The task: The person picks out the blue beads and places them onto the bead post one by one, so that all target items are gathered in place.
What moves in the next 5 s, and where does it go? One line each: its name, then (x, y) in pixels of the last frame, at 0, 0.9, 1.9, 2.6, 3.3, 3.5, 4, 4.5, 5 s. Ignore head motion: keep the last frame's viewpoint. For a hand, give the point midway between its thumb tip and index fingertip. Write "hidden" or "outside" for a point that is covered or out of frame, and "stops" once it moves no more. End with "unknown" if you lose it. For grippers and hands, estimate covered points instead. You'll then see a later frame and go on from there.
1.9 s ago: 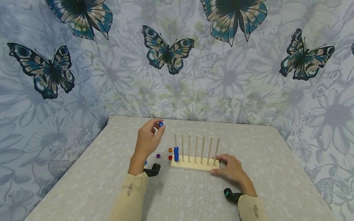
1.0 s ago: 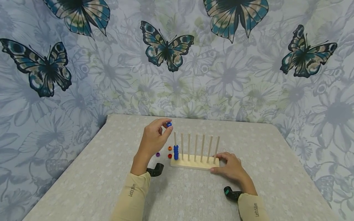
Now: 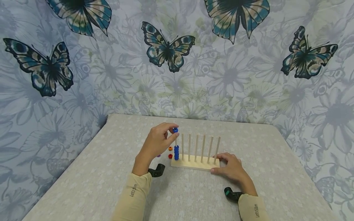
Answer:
blue bead: (175, 130) (176, 131) (176, 145) stops
left hand: (174, 131) (174, 132) (173, 133) (161, 132) (153, 139) (152, 140) (147, 145) (145, 152) (142, 155)

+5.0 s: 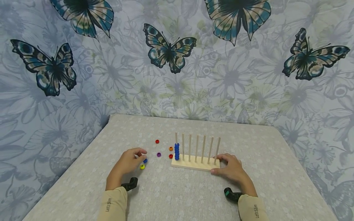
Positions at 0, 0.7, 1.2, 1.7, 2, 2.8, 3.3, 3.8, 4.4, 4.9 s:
blue bead: (145, 161) (145, 161) (145, 161) (145, 161) (145, 160) (145, 155) (149, 145) (158, 134) (165, 127) (169, 125)
left hand: (142, 155) (141, 160) (141, 160) (141, 161) (141, 160) (141, 155) (146, 145) (155, 135) (161, 128) (166, 126)

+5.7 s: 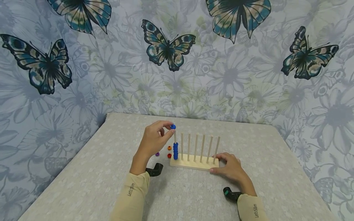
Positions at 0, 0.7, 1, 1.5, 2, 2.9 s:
blue bead: (173, 127) (174, 129) (173, 130) (175, 132) (175, 133) (175, 142)

